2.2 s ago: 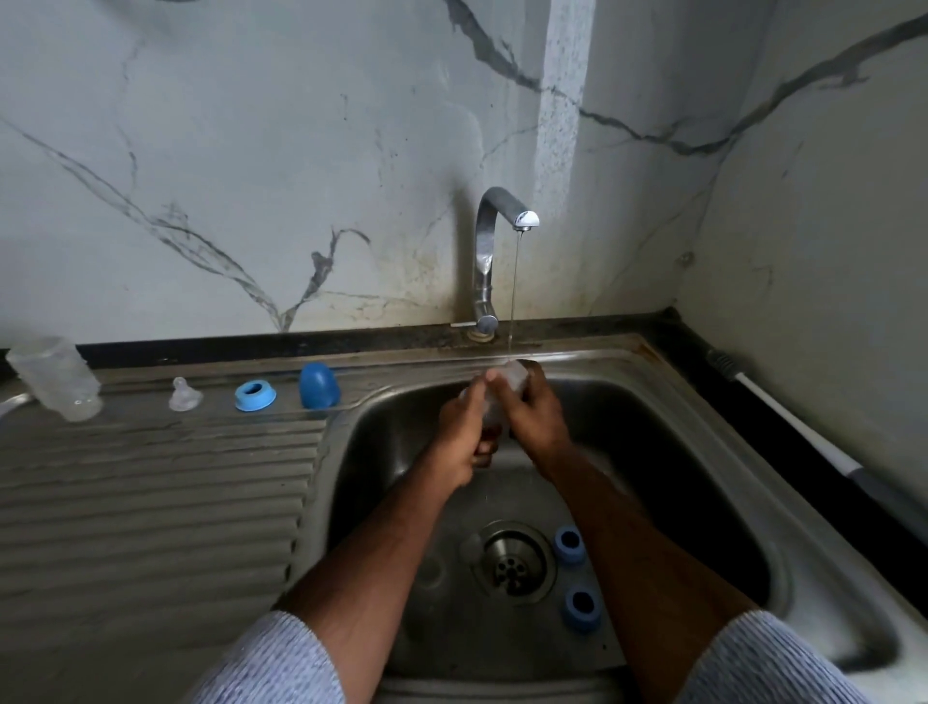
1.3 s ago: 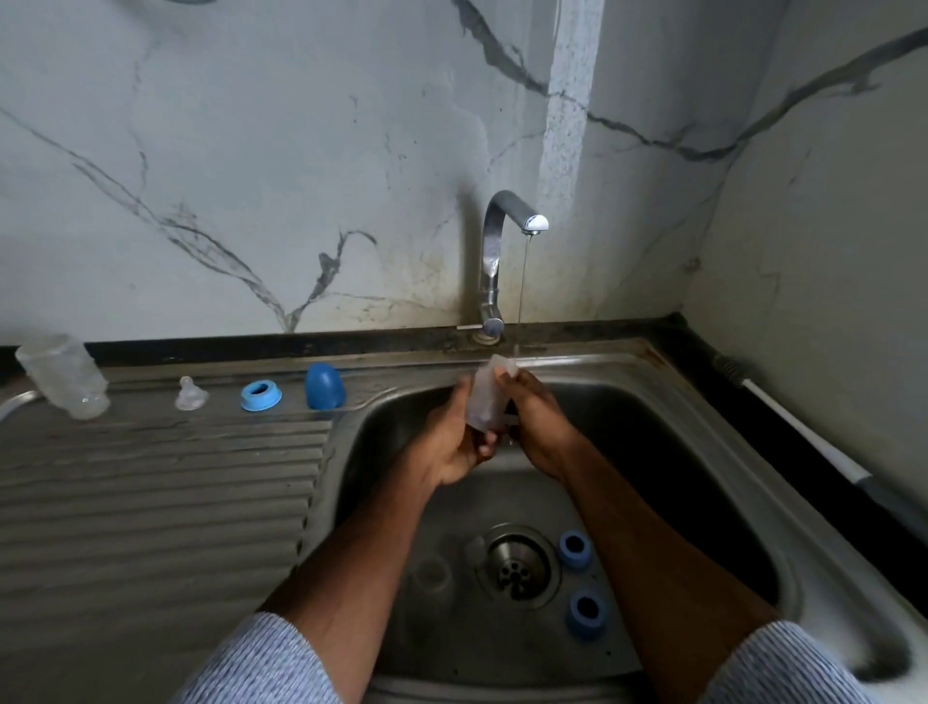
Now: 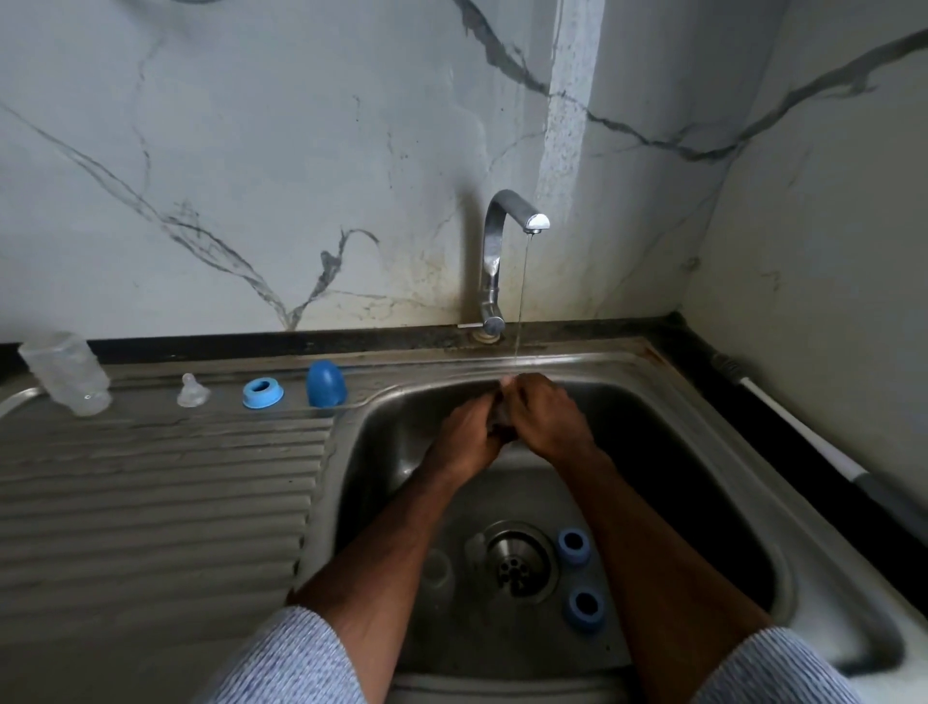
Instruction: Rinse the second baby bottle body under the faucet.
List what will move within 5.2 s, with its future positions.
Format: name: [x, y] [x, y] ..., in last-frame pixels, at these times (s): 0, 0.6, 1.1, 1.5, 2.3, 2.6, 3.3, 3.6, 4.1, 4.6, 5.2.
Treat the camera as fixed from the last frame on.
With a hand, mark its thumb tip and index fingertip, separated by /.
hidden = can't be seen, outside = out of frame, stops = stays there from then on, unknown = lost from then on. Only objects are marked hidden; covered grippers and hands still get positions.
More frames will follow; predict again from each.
clear baby bottle with blue label: [500, 414] [503, 414] [498, 436] [501, 435] [501, 430] [502, 425] [504, 416] [496, 423] [439, 397] [40, 445] outside
left hand: [516, 426]/[508, 393] [487, 436]/[477, 393] [466, 436]/[478, 426] [462, 435]/[476, 425] [472, 441]/[487, 444] [482, 431]/[490, 394] [485, 424]/[488, 395] [475, 429]/[474, 402] [305, 438]/[317, 422] outside outside
right hand: [506, 379]/[511, 390] [496, 416]/[509, 393] [486, 426]/[496, 419] [493, 424]/[508, 416] [488, 420]/[512, 408] [493, 466]/[519, 417] [488, 447]/[507, 411] [477, 433]/[495, 425] [420, 432]/[440, 386] outside/[45, 401] outside

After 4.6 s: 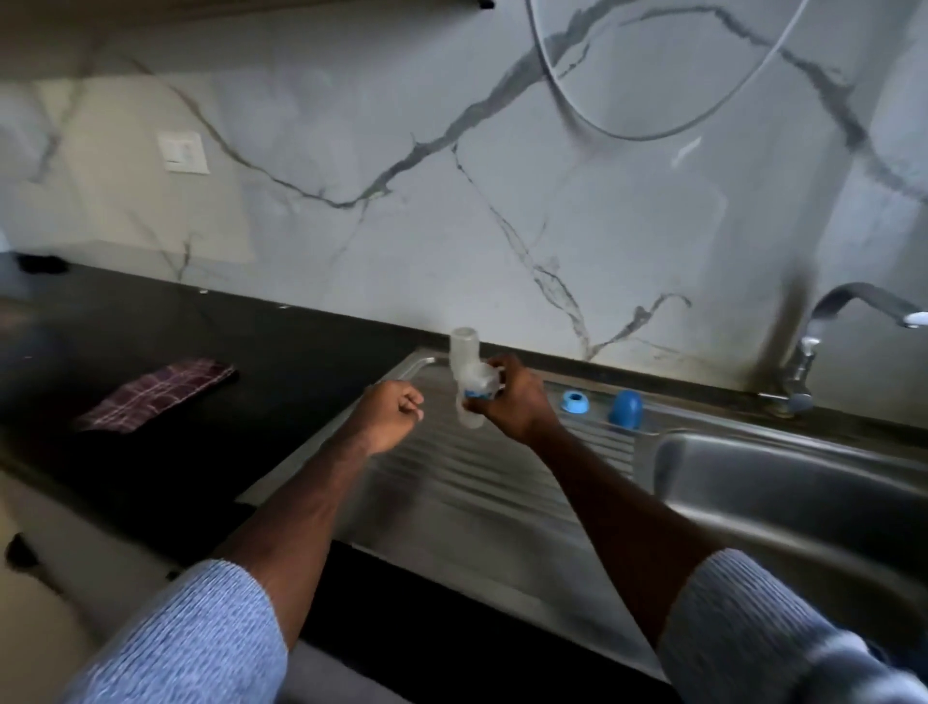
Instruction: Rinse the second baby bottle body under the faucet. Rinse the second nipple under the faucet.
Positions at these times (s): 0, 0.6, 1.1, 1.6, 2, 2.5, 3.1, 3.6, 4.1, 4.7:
clear baby bottle with blue label: [476, 393] [421, 389] [422, 387] [420, 389] [420, 389] [420, 389] [420, 389] hidden hidden hidden
clear silicone nipple: hidden hidden hidden hidden hidden hidden [788, 494] [800, 484] stops
left hand: [413, 413]/[419, 406] [379, 419]/[385, 410] [392, 415]/[397, 403] [417, 422]/[420, 424] [573, 439]/[580, 444] [707, 490]/[715, 497] [774, 497]/[772, 493] [789, 483]/[803, 479] [791, 470]/[798, 475] [792, 482]/[800, 489]
right hand: [462, 405]/[490, 368] [404, 406]/[431, 368] [408, 407]/[434, 368] [442, 424]/[465, 383] [609, 461]/[612, 445] [758, 590]/[728, 561] [786, 510]/[795, 513] [794, 483]/[802, 477] [813, 468]/[790, 477] [806, 468]/[785, 479]

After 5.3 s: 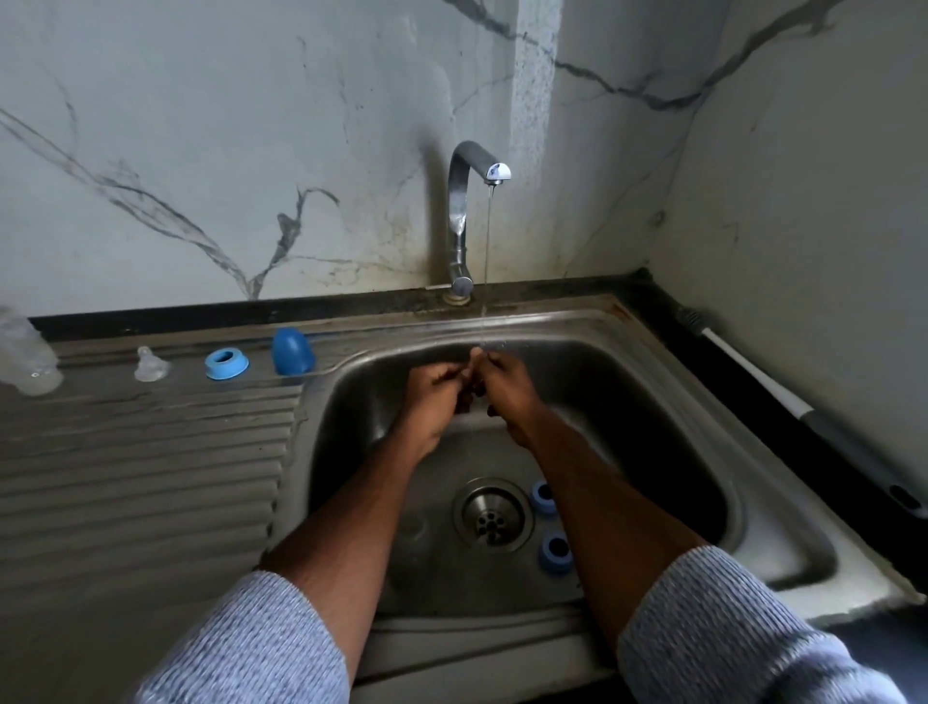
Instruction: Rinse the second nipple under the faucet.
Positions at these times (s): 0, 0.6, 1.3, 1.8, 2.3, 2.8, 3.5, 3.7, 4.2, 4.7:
clear silicone nipple: [471, 369] [466, 363] [475, 365] [476, 379] [470, 383] [473, 376] [475, 372] [480, 364] [463, 383] [321, 381]
left hand: [470, 371]/[479, 371] [459, 377]/[463, 364] [454, 396]/[465, 381] [462, 386]/[461, 372] [456, 388]/[468, 365] [467, 383]/[456, 361] [451, 378]/[450, 356] [447, 379]/[452, 358] [416, 365]/[423, 357] [154, 408]/[165, 413]
right hand: [481, 353]/[467, 371] [459, 370]/[470, 363] [469, 376]/[474, 365] [474, 384]/[474, 366] [459, 393]/[469, 393] [467, 381]/[472, 374] [468, 384]/[480, 366] [474, 385]/[490, 364] [455, 382]/[458, 380] [318, 389]/[324, 383]

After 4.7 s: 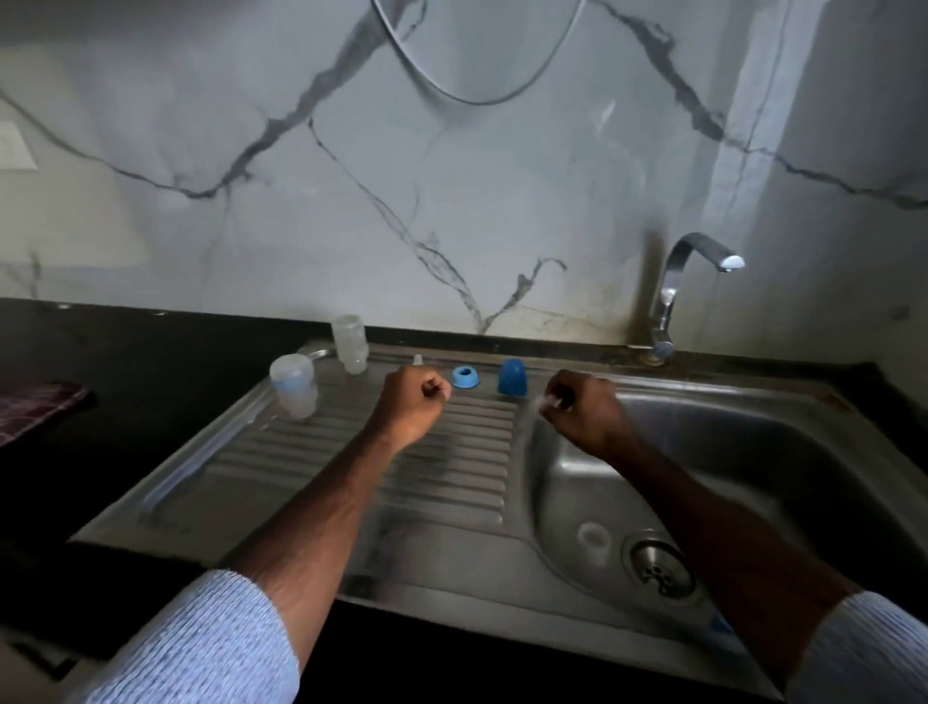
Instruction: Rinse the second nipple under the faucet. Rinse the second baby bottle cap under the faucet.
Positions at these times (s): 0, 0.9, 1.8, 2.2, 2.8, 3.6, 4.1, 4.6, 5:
clear silicone nipple: [548, 402] hidden [381, 412] stops
periwinkle blue bottle screw ring: [723, 564] [723, 564] [723, 564] [717, 564] [666, 438] [660, 422] [667, 415] [666, 422] [683, 417]
left hand: [440, 395]/[446, 400] [388, 407]/[391, 407] [637, 449]/[641, 452] [639, 462]/[644, 465] [640, 460]/[649, 437] [664, 430]/[666, 410] [657, 425]/[664, 405] [665, 429]/[670, 404] [676, 434]/[679, 399]
right hand: [543, 407]/[549, 404] [411, 405]/[414, 392] [706, 533]/[697, 529] [707, 528]/[698, 506] [650, 439]/[662, 445] [669, 406]/[653, 425] [663, 404]/[647, 419] [666, 406]/[650, 409] [686, 407]/[683, 404]

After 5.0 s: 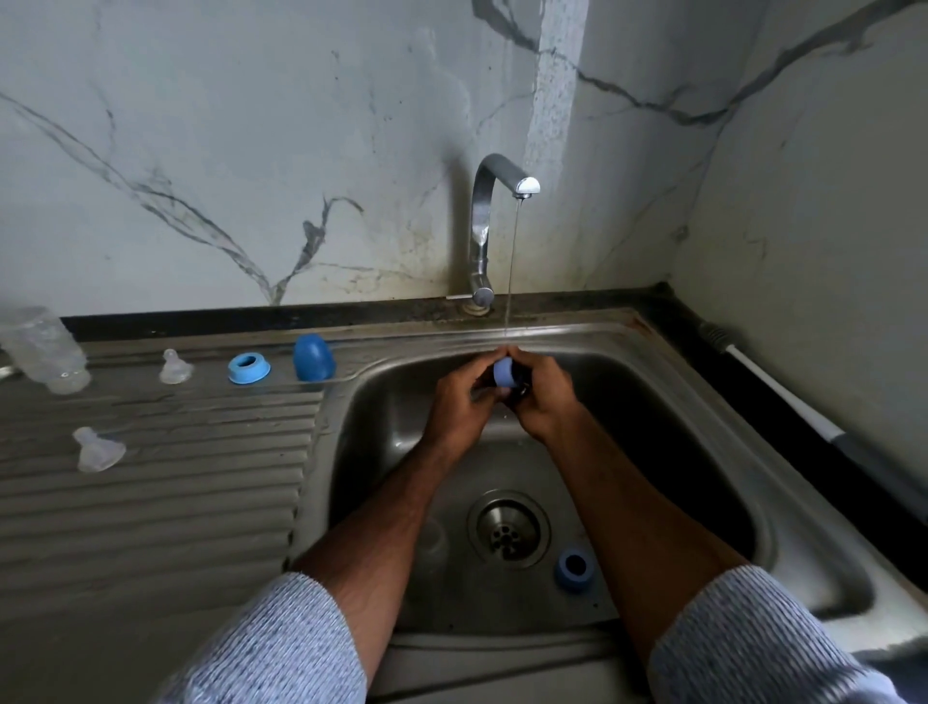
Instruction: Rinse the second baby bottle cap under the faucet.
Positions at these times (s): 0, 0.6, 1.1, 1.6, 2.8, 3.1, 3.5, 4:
periwinkle blue bottle screw ring: [506, 373] [493, 364] [495, 361] [489, 359] [494, 357] [493, 354] [490, 355] [493, 362]
left hand: [504, 391]/[503, 352] [482, 355]/[496, 363] [501, 363]/[502, 353] [499, 360]/[495, 347] [494, 368]/[488, 352] [499, 360]/[497, 352] [494, 362]/[496, 354] [498, 375]/[492, 349]
right hand: [511, 358]/[507, 357] [498, 363]/[488, 364] [506, 357]/[499, 357] [498, 361]/[496, 363] [503, 357]/[502, 350] [498, 362]/[510, 350] [502, 358]/[513, 354] [510, 359]/[500, 360]

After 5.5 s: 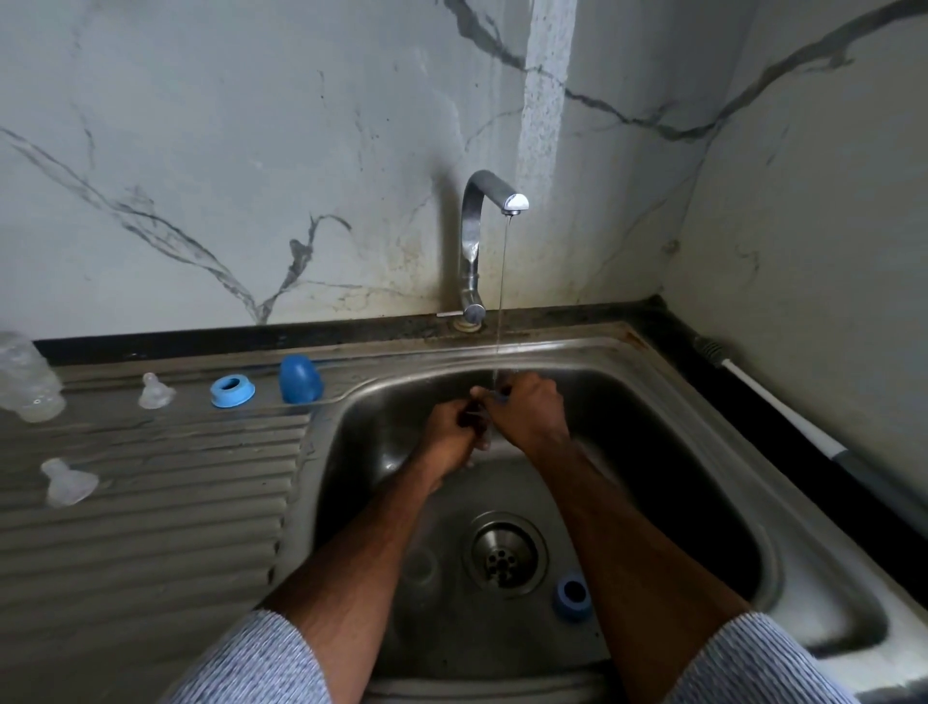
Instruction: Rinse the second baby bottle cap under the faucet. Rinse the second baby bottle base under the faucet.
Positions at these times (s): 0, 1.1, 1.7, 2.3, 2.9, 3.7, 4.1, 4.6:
periwinkle blue bottle screw ring: [483, 406] [483, 380] [494, 392] [461, 396] [197, 447] [173, 463] stops
translucent pale blue bottle cap: hidden hidden hidden hidden [611, 531] [611, 531] [611, 531] [502, 426]
left hand: [483, 414]/[491, 414] [467, 392]/[471, 372] [478, 417]/[487, 416] [400, 408]/[406, 398] [100, 476]/[108, 485] [323, 408]/[329, 422] [485, 418]/[496, 426] [474, 449]/[468, 419]
right hand: [480, 387]/[499, 392] [476, 392]/[482, 374] [493, 404]/[492, 376] [455, 416]/[455, 401] [190, 471]/[206, 410] [371, 445]/[374, 424] [580, 500]/[578, 463] [505, 417]/[506, 403]

